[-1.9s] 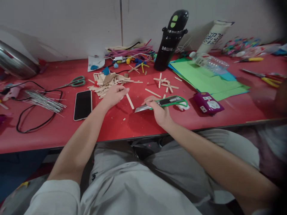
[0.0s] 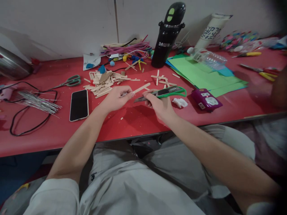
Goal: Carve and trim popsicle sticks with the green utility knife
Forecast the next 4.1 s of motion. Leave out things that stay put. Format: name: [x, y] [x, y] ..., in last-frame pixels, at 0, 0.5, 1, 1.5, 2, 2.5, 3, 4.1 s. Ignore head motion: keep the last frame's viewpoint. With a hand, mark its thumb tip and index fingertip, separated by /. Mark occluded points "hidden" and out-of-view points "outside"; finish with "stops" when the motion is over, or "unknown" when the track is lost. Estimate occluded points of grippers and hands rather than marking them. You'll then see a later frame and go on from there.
green utility knife: [162, 93] [165, 94] [153, 102] [152, 103] [151, 106] [150, 108] [149, 109] [151, 107]
wooden popsicle stick: [141, 88] [128, 99] [128, 106] [128, 107] [128, 107] [128, 109] [128, 109] [129, 107]
left hand: [134, 94]/[129, 100] [125, 95]/[115, 98] [126, 100]/[119, 103] [126, 101]/[120, 103] [126, 100]/[119, 103] [128, 101]/[119, 104] [128, 101]/[120, 106] [129, 99]/[120, 105]
right hand: [145, 94]/[145, 97] [144, 94]/[146, 92] [134, 103]/[135, 103] [134, 102]/[135, 103] [134, 103]/[132, 103] [132, 104]/[132, 111] [132, 105]/[132, 110] [134, 104]/[133, 109]

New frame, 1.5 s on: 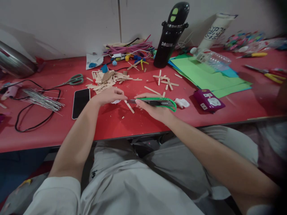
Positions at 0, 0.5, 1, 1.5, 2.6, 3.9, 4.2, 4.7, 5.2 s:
green utility knife: [154, 102] [152, 105] [152, 107] [151, 108] [153, 106] [149, 108] [149, 107] [149, 113] [147, 114]
right hand: [136, 101]/[136, 102] [135, 102]/[134, 102] [133, 103]/[133, 110] [134, 104]/[133, 109] [135, 102]/[134, 108] [132, 103]/[131, 107] [132, 102]/[131, 108] [133, 107]/[130, 109] [131, 109]/[129, 110]

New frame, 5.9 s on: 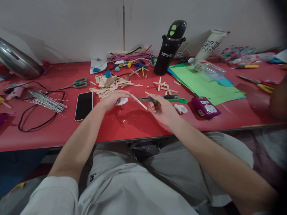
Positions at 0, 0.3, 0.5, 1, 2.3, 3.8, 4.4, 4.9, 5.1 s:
green utility knife: [161, 99] [160, 100] [160, 100] [162, 100] [168, 102] [164, 100] [158, 105] [156, 106] [156, 106]
wooden popsicle stick: [139, 102] [143, 103] [144, 103] [145, 102] [139, 98] [138, 102] [138, 108] stops
left hand: [129, 97]/[131, 101] [136, 98]/[137, 102] [138, 100]/[136, 104] [138, 98]/[137, 103] [131, 95]/[130, 101] [132, 98]/[129, 104] [134, 102]/[131, 108] stops
right hand: [149, 95]/[150, 98] [150, 93]/[153, 98] [149, 94]/[151, 97] [152, 95]/[154, 96] [151, 100]/[147, 96] [155, 100]/[147, 97] [154, 103]/[147, 100] [154, 104]/[145, 103] [154, 104]/[146, 102]

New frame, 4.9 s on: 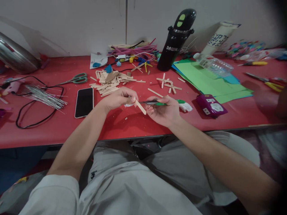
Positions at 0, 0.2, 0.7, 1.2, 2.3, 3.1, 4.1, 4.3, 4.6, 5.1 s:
green utility knife: [161, 103] [161, 103] [159, 104] [169, 98] [174, 95] [159, 101] [162, 91] stops
wooden popsicle stick: [140, 107] [140, 107] [141, 109] [142, 97] [145, 99] [141, 88] [143, 97] [143, 100] stops
left hand: [138, 101]/[135, 107] [138, 100]/[135, 107] [138, 102]/[134, 108] [135, 95]/[131, 100] [136, 96]/[133, 103] [132, 85]/[130, 93] [143, 93]/[135, 103] [144, 97]/[137, 105] stops
right hand: [158, 102]/[149, 100] [158, 101]/[150, 99] [157, 102]/[149, 100] [160, 96]/[155, 93] [162, 92]/[161, 94] [148, 100]/[161, 106] [147, 101]/[144, 101] [148, 101]/[144, 104] [149, 102]/[145, 106] [153, 99]/[149, 100]

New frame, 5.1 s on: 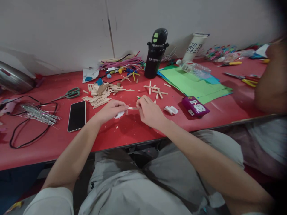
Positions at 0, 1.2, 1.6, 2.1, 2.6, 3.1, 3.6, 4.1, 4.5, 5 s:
left hand: [130, 108]/[126, 115] [134, 117]/[129, 117] [132, 115]/[126, 120] [131, 114]/[126, 119] [131, 115]/[127, 119] [132, 113]/[127, 118] [130, 114]/[127, 120] [129, 115]/[125, 120] [130, 112]/[122, 118] [129, 110]/[121, 115]
right hand: [140, 107]/[137, 108] [130, 111]/[135, 113] [133, 112]/[134, 114] [133, 111]/[134, 114] [134, 110]/[134, 113] [136, 110]/[135, 112] [135, 112]/[134, 114] [137, 111]/[138, 114] [137, 109]/[133, 104] [135, 112]/[135, 114]

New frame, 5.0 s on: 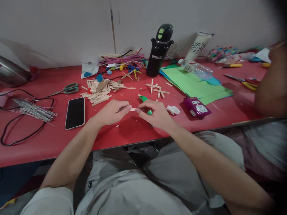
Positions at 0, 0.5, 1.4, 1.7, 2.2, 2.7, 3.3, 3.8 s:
left hand: [131, 108]/[123, 113] [131, 106]/[120, 111] [131, 108]/[122, 114] [131, 107]/[122, 113] [128, 104]/[118, 108] [131, 107]/[121, 112] [128, 106]/[120, 110] [127, 102]/[117, 106]
right hand: [137, 111]/[138, 113] [140, 111]/[137, 115] [136, 116]/[136, 119] [137, 115]/[136, 119] [139, 110]/[138, 112] [135, 115]/[135, 118] [135, 115]/[135, 119] [136, 112]/[130, 111]

